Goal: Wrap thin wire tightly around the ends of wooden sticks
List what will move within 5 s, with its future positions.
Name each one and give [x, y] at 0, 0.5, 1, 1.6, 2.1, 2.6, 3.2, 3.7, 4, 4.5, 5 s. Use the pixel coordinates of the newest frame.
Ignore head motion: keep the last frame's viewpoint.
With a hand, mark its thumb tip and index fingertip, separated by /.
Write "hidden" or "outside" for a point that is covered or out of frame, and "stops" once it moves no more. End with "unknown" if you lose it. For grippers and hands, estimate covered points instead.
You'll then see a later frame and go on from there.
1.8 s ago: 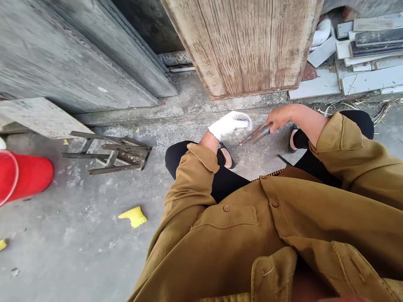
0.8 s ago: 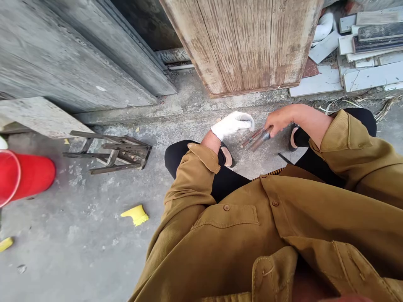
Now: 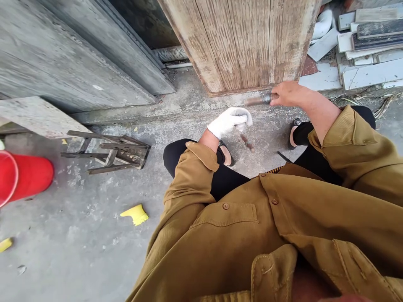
thick bent wooden stick with wire wrapping: [272, 98] [267, 95] [272, 108] [263, 92] [275, 105] [259, 103] [262, 84] [262, 76] [266, 84] [250, 106] [265, 92]
thin reddish-brown stick with wire: [246, 141] [247, 129] [252, 134] [251, 124] [243, 130] [249, 122] [245, 108] [242, 105] [242, 105] [260, 134] [253, 135]
left hand: [255, 120]/[250, 124] [256, 114]/[251, 120] [259, 123]/[255, 126] [257, 118]/[254, 122] [256, 124]/[248, 125] [246, 107]/[248, 105] [255, 118]/[249, 96] [244, 106]/[240, 100] [242, 104]/[236, 99] [241, 101]/[240, 105] [258, 120]/[256, 125]
right hand: [271, 107]/[275, 104] [259, 105]/[263, 106] [269, 113]/[272, 109] [256, 101]/[259, 102] [261, 99]/[268, 98] [254, 103]/[246, 106] [267, 85]/[251, 87] [260, 70]/[252, 78] [257, 69]/[256, 81] [243, 111]/[245, 110] [256, 95]/[259, 96]

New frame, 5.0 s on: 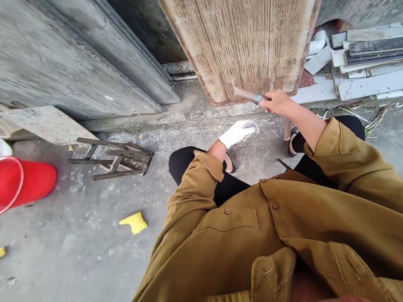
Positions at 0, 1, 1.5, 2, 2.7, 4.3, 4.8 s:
thick bent wooden stick with wire wrapping: [266, 102] [266, 117] [266, 116] [268, 114] [275, 94] [283, 153] [282, 142]
thin reddish-brown stick with wire: [256, 150] [244, 167] stops
left hand: [259, 129]/[258, 133] [256, 129]/[253, 133] [252, 124]/[249, 127] [256, 133]/[253, 135] [260, 129]/[259, 135] [275, 153]/[271, 156] [251, 111]/[259, 113]
right hand: [257, 106]/[260, 107] [264, 122]/[268, 119] [262, 125]/[266, 124] [267, 119]/[271, 117] [266, 99]/[272, 102] [289, 158]/[291, 153] [281, 153]/[284, 148]

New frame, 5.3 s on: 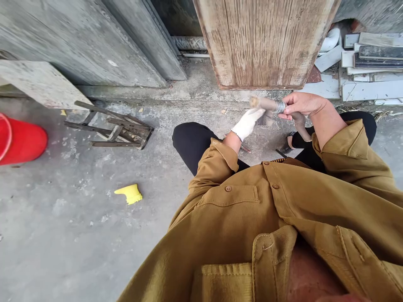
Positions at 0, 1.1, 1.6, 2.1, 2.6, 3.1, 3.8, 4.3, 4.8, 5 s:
thick bent wooden stick with wire wrapping: [285, 109] [286, 93] [275, 94] [273, 98] [274, 101] [274, 98] [278, 98] [275, 100] [277, 98] [281, 94]
left hand: [268, 104]/[267, 111] [266, 116]/[266, 116] [269, 115]/[268, 119] [269, 110]/[264, 121] [272, 113]/[268, 120] [269, 114]/[266, 118] [268, 113]/[269, 115] [269, 111]/[267, 120] [264, 114]/[265, 115] [263, 113]/[264, 115]
right hand: [283, 115]/[284, 116] [279, 94]/[281, 97] [269, 85]/[269, 95] [261, 108]/[267, 96] [263, 113]/[267, 98] [262, 109]/[269, 95] [262, 104]/[273, 98] [262, 110]/[269, 100] [263, 105]/[271, 98] [269, 89]/[276, 95]

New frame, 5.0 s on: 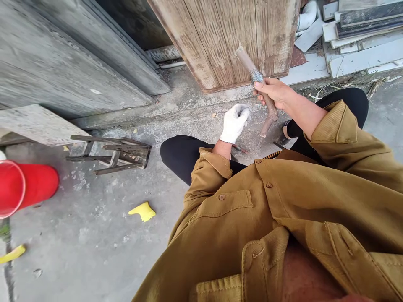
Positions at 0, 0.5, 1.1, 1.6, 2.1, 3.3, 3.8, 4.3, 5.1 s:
thick bent wooden stick with wire wrapping: [261, 86] [264, 116] [267, 104] [261, 85] [269, 120] [271, 73] [264, 107] [269, 76] [265, 112]
left hand: [248, 110]/[249, 111] [251, 122]/[251, 124] [247, 104]/[247, 114] [253, 117]/[256, 119] [250, 119]/[251, 120] [247, 117]/[247, 119] [242, 114]/[243, 120] [248, 116]/[246, 118] [246, 112]/[245, 116]
right hand: [248, 84]/[256, 88] [266, 120]/[267, 119] [261, 112]/[259, 111] [250, 89]/[250, 83] [271, 128]/[269, 128] [263, 80]/[269, 84] [267, 112]/[265, 111] [262, 86]/[267, 86] [265, 120]/[262, 118]

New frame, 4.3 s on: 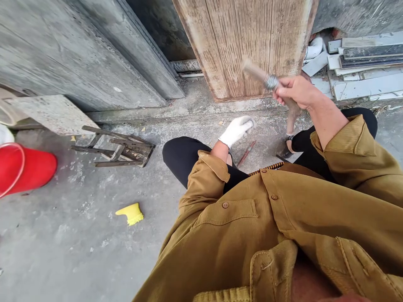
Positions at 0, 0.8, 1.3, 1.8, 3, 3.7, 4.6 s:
thick bent wooden stick with wire wrapping: [278, 88] [273, 120] [272, 108] [275, 104] [283, 84] [273, 125] [275, 115]
thin reddish-brown stick with wire: [247, 153] [248, 154] [250, 154] [255, 156] [257, 155] hidden [260, 155]
left hand: [255, 123]/[254, 125] [254, 120]/[252, 123] [267, 133]/[263, 137] [260, 124]/[258, 128] [265, 125]/[261, 133] unknown
right hand: [272, 96]/[276, 97] [272, 128]/[269, 126] [272, 113]/[275, 111] [269, 111]/[274, 112] [274, 88]/[280, 93] [271, 131]/[275, 130] [274, 125]/[274, 122]

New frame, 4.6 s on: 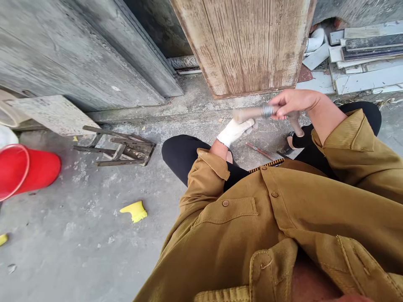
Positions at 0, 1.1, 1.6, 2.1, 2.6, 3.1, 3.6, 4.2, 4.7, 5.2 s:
thick bent wooden stick with wire wrapping: [274, 111] [281, 89] [272, 111] [277, 110] [271, 108] [274, 128] [272, 97] [279, 84] [270, 117] [282, 83]
thin reddish-brown stick with wire: [259, 152] hidden [261, 147] [259, 147] [257, 140] [254, 139] [250, 139] [255, 137] [255, 143] [248, 141]
right hand: [274, 121]/[274, 118] [275, 99]/[279, 100] [274, 117]/[275, 115] [277, 118]/[276, 116] [273, 114]/[274, 114] [274, 133]/[275, 131] [271, 104]/[273, 103] [273, 92]/[276, 96] [273, 122]/[272, 119] [276, 91]/[279, 94]

